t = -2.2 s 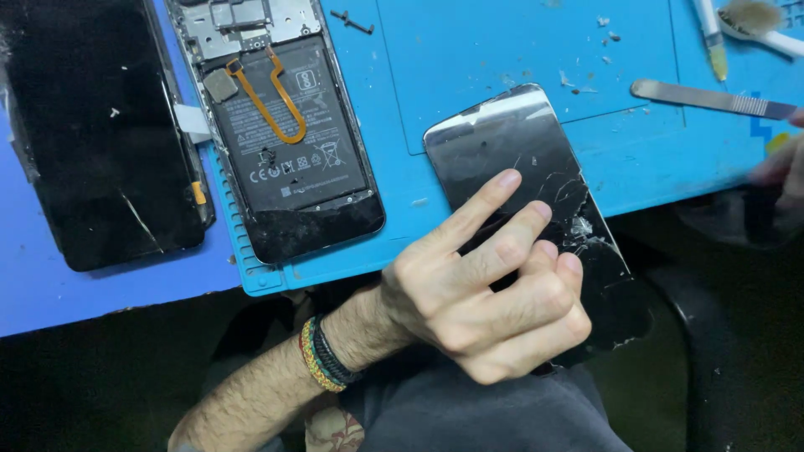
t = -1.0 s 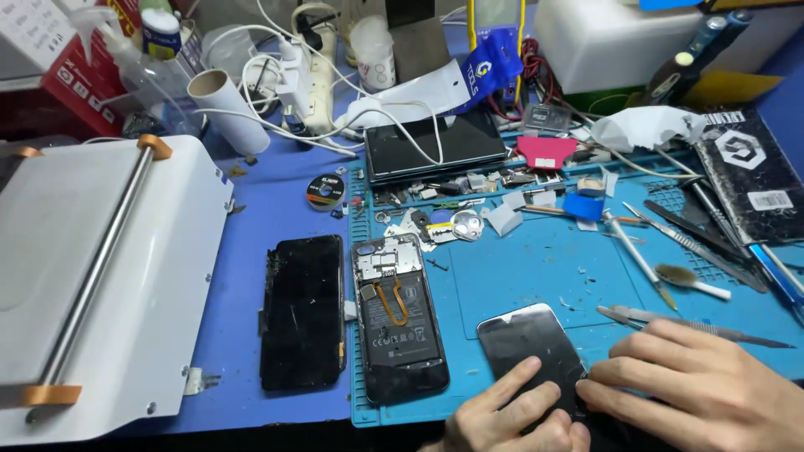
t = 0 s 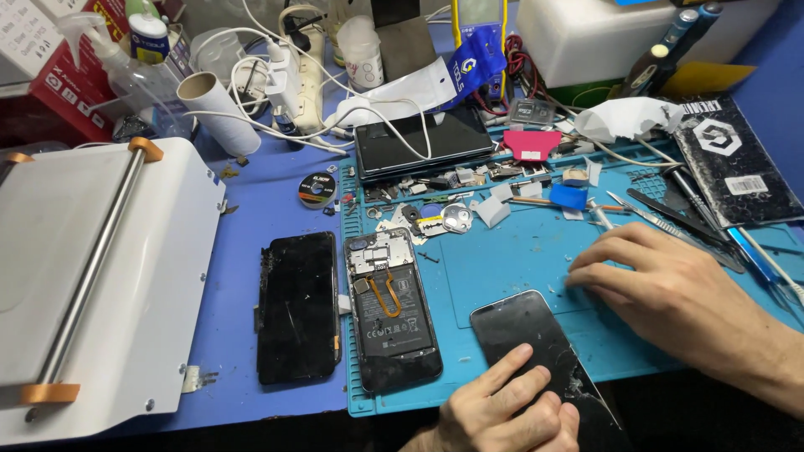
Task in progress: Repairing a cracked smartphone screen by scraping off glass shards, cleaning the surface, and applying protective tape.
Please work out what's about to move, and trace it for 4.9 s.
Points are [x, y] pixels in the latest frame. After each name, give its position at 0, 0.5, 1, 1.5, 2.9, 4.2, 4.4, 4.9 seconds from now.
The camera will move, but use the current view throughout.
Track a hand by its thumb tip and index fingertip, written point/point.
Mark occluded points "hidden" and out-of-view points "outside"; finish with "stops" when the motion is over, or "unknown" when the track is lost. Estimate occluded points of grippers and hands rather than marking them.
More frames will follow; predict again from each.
flat-handled metal scalpel: [656, 305] [656, 305] [656, 305] [656, 305] [656, 305] [656, 305] [656, 305] [684, 310]
thin round-handled metal pry tool: [614, 306] [614, 306] [614, 306] [614, 306] [614, 306] [686, 293] [699, 244] [721, 238]
small white-handled brush: [670, 265] [670, 265] [670, 265] [668, 255] [619, 327] [683, 283] stops
left hand: [571, 405]/[566, 422] [571, 403]/[566, 423] [572, 403]/[564, 415] [571, 403]/[564, 420] [540, 401]/[543, 439] [548, 397]/[553, 425] [551, 406]/[555, 426] [549, 396]/[555, 421]
right hand: [593, 286]/[574, 287] [599, 288]/[589, 273] [795, 215]/[763, 217] [684, 263]/[688, 251] [665, 353]/[635, 352] [718, 311]/[706, 287] [734, 267]/[719, 238] [714, 313]/[707, 293]

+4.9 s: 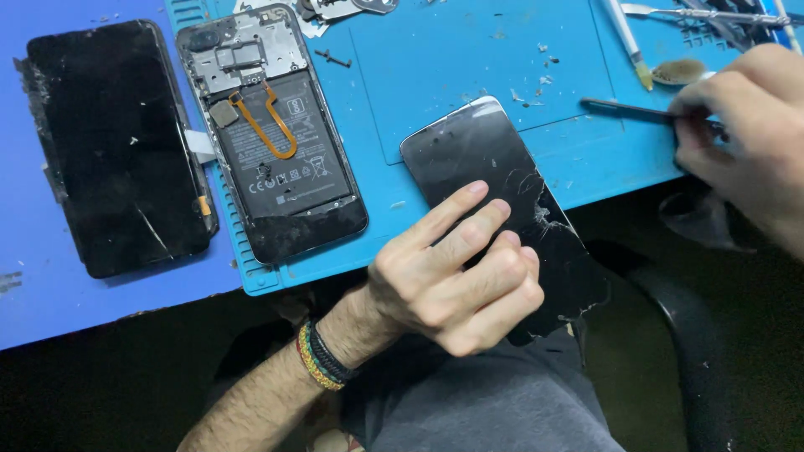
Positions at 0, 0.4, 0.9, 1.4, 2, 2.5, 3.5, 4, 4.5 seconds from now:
flat-handled metal scalpel: [672, 118] [670, 188] [667, 284] [604, 263] [604, 257] [609, 266] [565, 274] [712, 319] [590, 297]
right hand: [683, 123]/[685, 98] [736, 259]/[706, 219] [680, 321]/[651, 298] [677, 349]/[614, 284] [677, 338]/[621, 257] [685, 342]/[626, 282] [629, 334]/[605, 310] [665, 232]/[629, 190] [610, 252]/[541, 213]

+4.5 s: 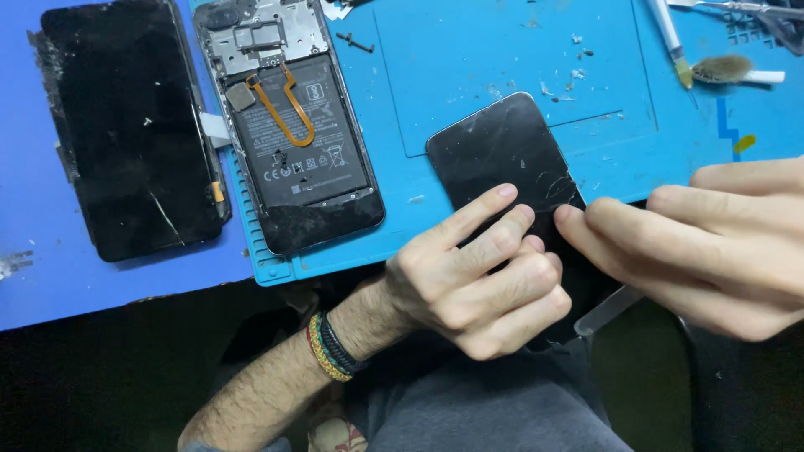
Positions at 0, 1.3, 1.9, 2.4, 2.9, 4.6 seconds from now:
flat-handled metal scalpel: [618, 303] hidden [719, 269] [712, 219] [685, 186] [736, 183]
left hand: [538, 243]/[536, 282] [552, 246]/[529, 280] [560, 241]/[533, 276] [546, 252]/[534, 279] [538, 252]/[535, 277] [526, 236]/[526, 290]
right hand: [637, 255]/[565, 211] [760, 286]/[687, 230] [755, 265]/[723, 252] [722, 220]/[731, 182] [668, 185]/[686, 147] [749, 185]/[725, 177]

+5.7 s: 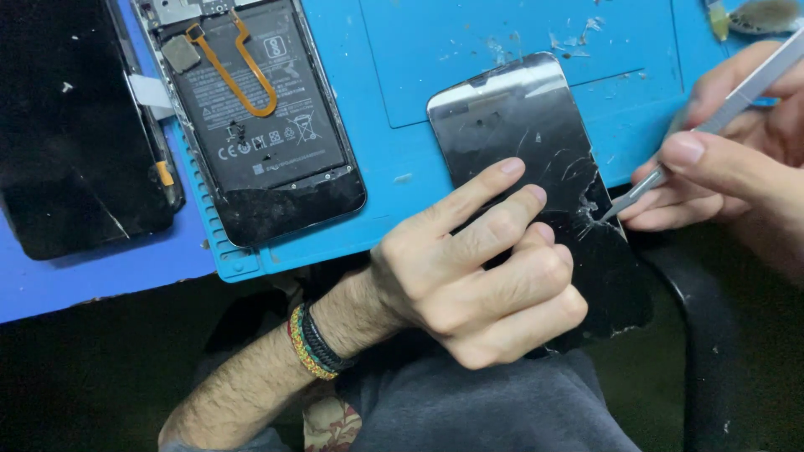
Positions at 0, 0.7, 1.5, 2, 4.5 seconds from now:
cracked black phone screen: [539, 203] [543, 213] [546, 206] [544, 208] [555, 213]
flat-handled metal scalpel: [710, 129] [705, 165] [720, 159] [717, 136] outside
left hand: [542, 232]/[535, 282] [541, 226]/[529, 294] [552, 228]/[545, 274] [548, 228]/[538, 283] [574, 246]/[544, 278]
right hand: [670, 142]/[680, 112] [702, 155]/[713, 114] [694, 152]/[708, 115] [673, 152]/[694, 117] outside

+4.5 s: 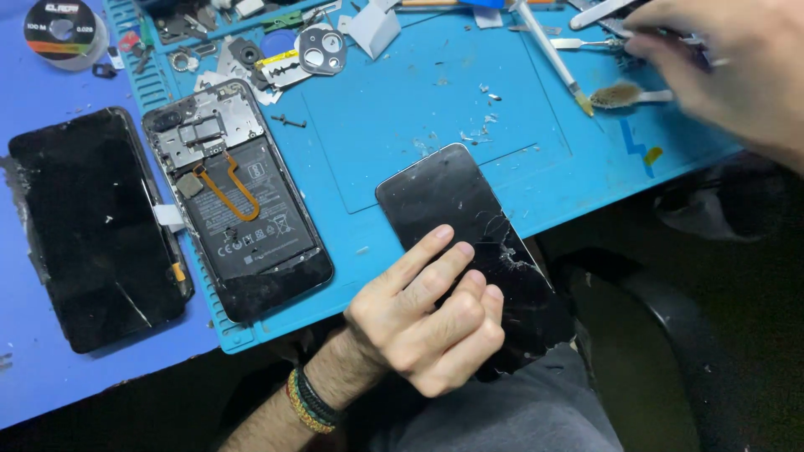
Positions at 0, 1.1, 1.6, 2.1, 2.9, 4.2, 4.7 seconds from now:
cracked black phone screen: [476, 259] [463, 255] [463, 249] [464, 252] [455, 244] stops
flat-handled metal scalpel: [616, 8] hidden hidden [697, 156] [615, 189] [633, 236] [618, 333]
left hand: [490, 283]/[480, 311] [470, 277]/[474, 306] [467, 275]/[477, 300] [467, 282]/[475, 306] [449, 259]/[468, 313] [444, 262]/[466, 315] [457, 266]/[475, 310]

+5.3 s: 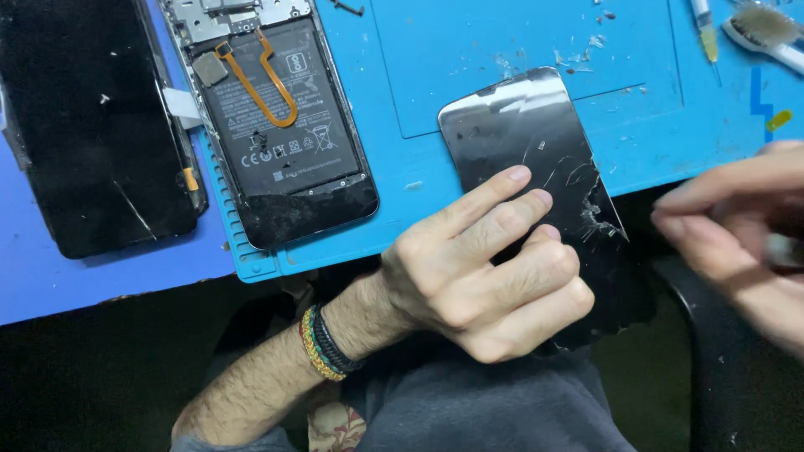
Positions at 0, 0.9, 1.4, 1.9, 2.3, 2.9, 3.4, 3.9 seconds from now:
flat-handled metal scalpel: [781, 249] [710, 323] [748, 281] [763, 158] [779, 285] [729, 161] [719, 162] [724, 165]
left hand: [553, 239]/[542, 287] [548, 230]/[545, 282] [570, 245]/[549, 280] [572, 237]/[551, 277] [576, 237]/[548, 279] [570, 248]/[553, 279] [572, 244]/[551, 277] [567, 249]/[558, 276]
right hand: [666, 221]/[658, 212] [631, 266]/[619, 204] [691, 228]/[681, 206] [691, 194]/[691, 169] [746, 255]/[733, 259] [683, 173]/[696, 135] [662, 172]/[693, 150] [658, 186]/[683, 161]

